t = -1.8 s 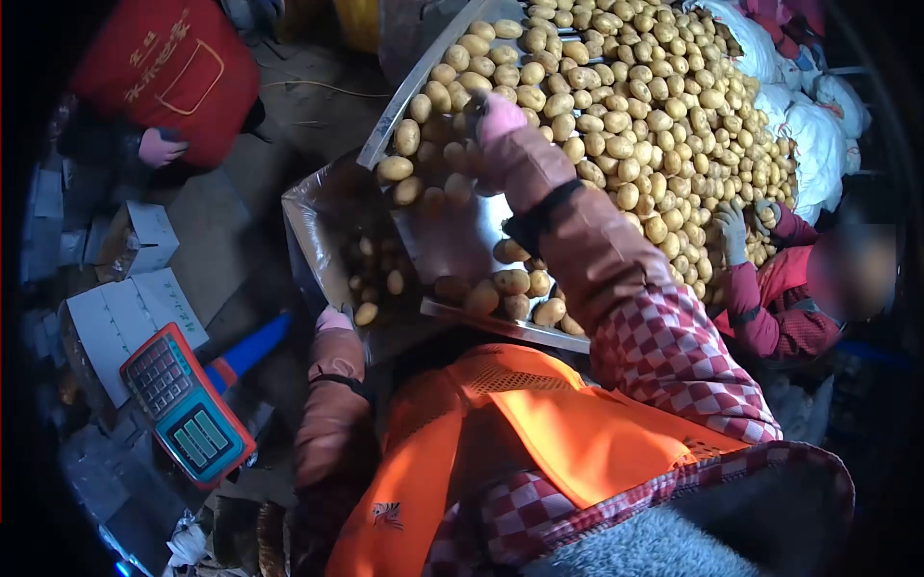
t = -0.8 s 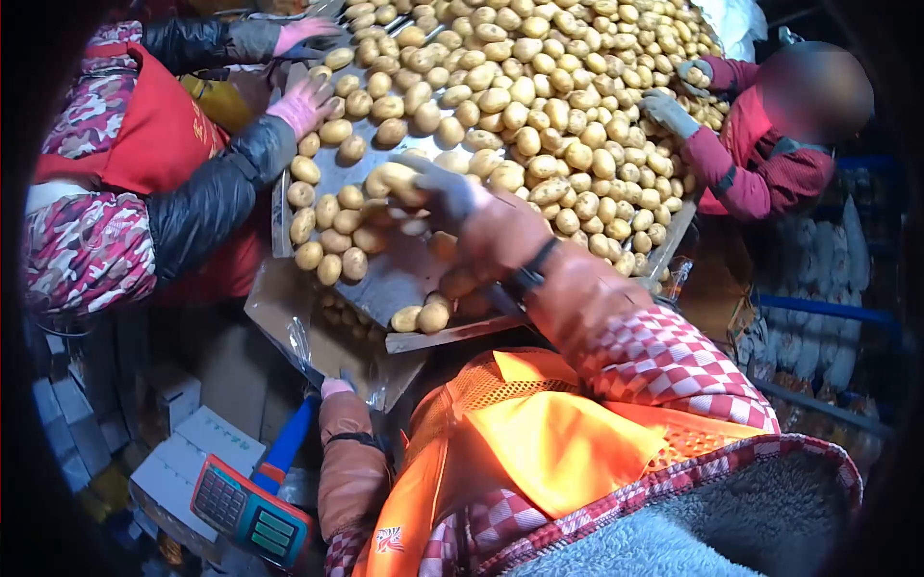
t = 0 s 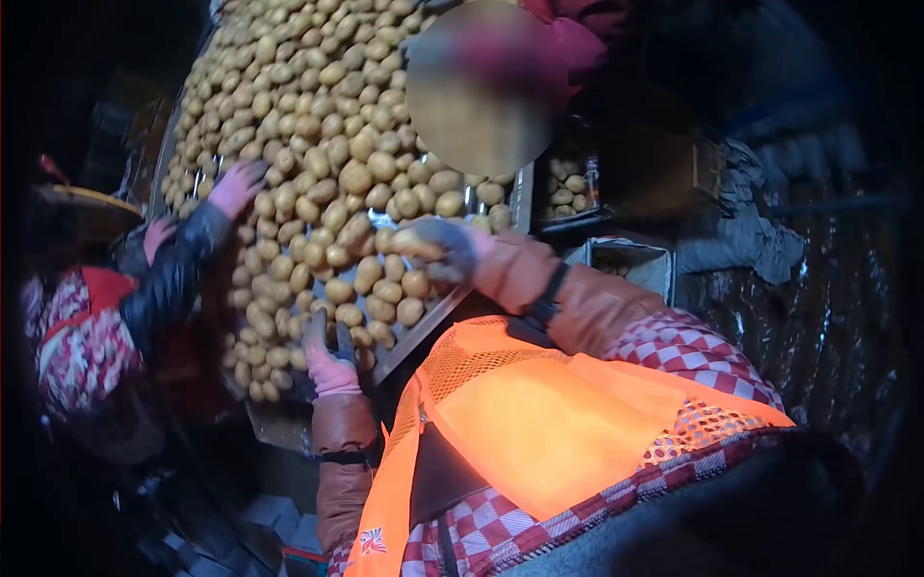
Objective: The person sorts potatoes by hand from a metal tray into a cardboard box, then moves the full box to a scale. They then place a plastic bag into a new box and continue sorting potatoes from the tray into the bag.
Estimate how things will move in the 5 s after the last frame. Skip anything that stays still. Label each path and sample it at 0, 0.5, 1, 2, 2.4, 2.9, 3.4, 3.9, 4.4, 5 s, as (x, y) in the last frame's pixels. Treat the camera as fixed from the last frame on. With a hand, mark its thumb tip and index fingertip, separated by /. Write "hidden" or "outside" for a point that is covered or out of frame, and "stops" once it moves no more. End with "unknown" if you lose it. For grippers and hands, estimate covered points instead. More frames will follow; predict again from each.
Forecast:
left hand: (343, 329)/(322, 311) (301, 268)/(268, 254) (313, 366)/(293, 338) (291, 360)/(289, 354) (315, 287)/(299, 273) (356, 324)/(336, 303) (288, 372)/(277, 366) (283, 349)/(277, 337) (343, 283)/(330, 258) (361, 289)/(347, 270)
right hand: (421, 269)/(394, 248) (531, 166)/(516, 160) (415, 250)/(404, 231) (352, 275)/(333, 232) (332, 317)/(318, 300) (374, 301)/(350, 257) (306, 250)/(294, 238) (369, 193)/(360, 176) (344, 242)/(327, 220) (393, 296)/(382, 285)

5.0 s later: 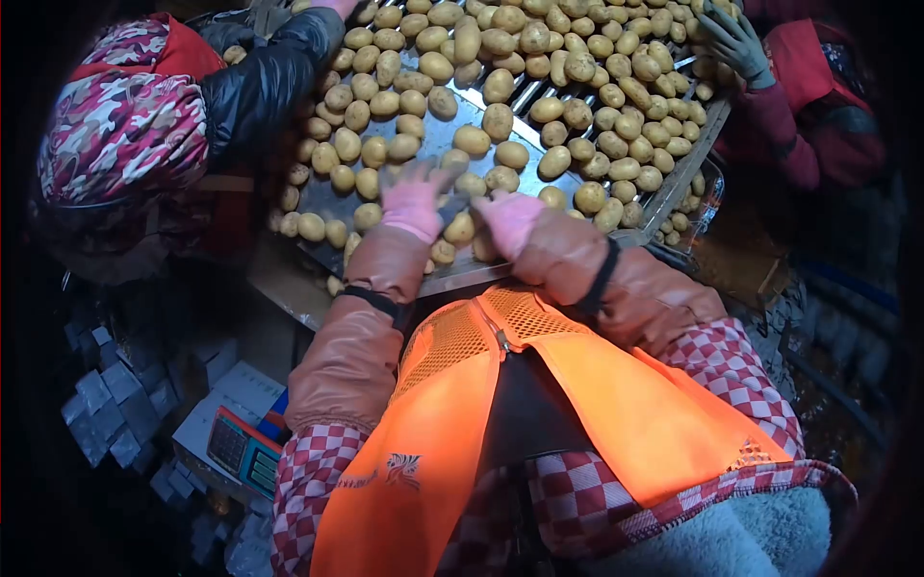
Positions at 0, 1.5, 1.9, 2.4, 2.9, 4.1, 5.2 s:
handful of potatoes: hidden (607, 234) (695, 321) hidden hidden hidden hidden
left hand: (454, 197)/(448, 169) (593, 242)/(598, 208) (568, 150)/(569, 134) (482, 167)/(496, 140) (608, 258)/(620, 220) (344, 148)/(341, 122) (355, 202)/(342, 189)
right hand: (490, 226)/(481, 207) (618, 226)/(600, 205) (698, 317)/(695, 304) (613, 188)/(633, 168) (631, 235)/(603, 225) (459, 198)/(446, 171) (498, 161)/(504, 138)

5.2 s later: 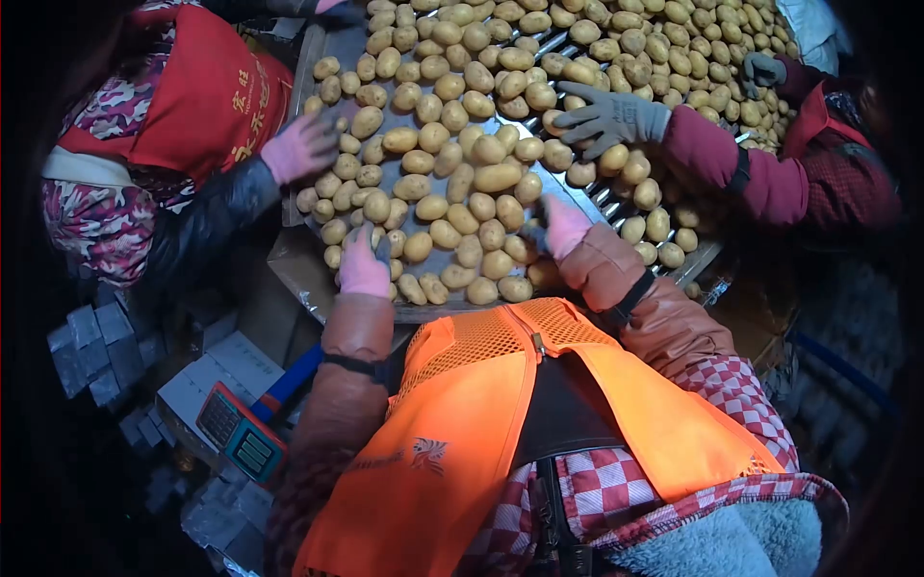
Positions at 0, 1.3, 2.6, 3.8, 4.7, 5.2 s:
left hand: (378, 239)/(368, 222) (443, 244)/(430, 220) (646, 348)/(632, 342) (449, 294)/(440, 261) (469, 272)/(453, 229) (474, 295)/(473, 268)
right hand: (527, 230)/(538, 205) (505, 179)/(501, 138) (668, 370)/(661, 325) (626, 284)/(656, 251) (629, 191)/(655, 161) (496, 271)/(491, 236)

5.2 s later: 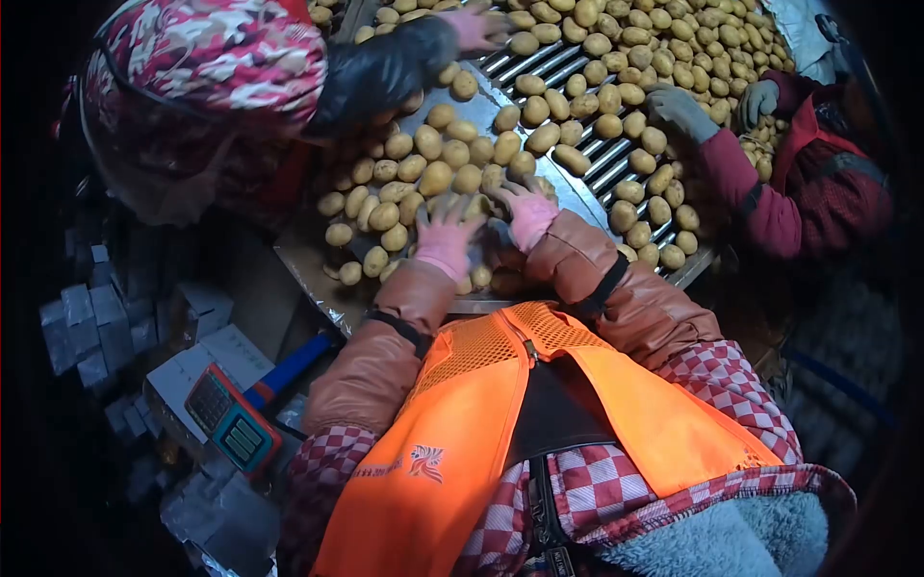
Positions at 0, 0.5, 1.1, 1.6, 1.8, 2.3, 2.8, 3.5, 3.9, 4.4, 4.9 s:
handful of potatoes: hidden hidden hidden hidden hidden (571, 216) (607, 230) (717, 324) (698, 372) hidden hidden
left hand: (478, 242)/(479, 216) (416, 201)/(412, 181) (413, 223)/(406, 209) (480, 213)/(495, 178) (462, 220)/(472, 190) (481, 162)/(489, 147) (571, 182)/(562, 164) (553, 180)/(561, 158) (594, 154)/(578, 128) (642, 264)/(641, 250) (533, 250)/(529, 221)
right hand: (499, 215)/(496, 184) (602, 209)/(630, 178) (596, 143)/(603, 119) (534, 238)/(527, 209) (543, 236)/(536, 215) (573, 191)/(550, 186) (647, 203)/(600, 197) (743, 323)/(728, 302) (726, 370)/(707, 355) (694, 330)/(685, 298) (652, 295)/(654, 287)

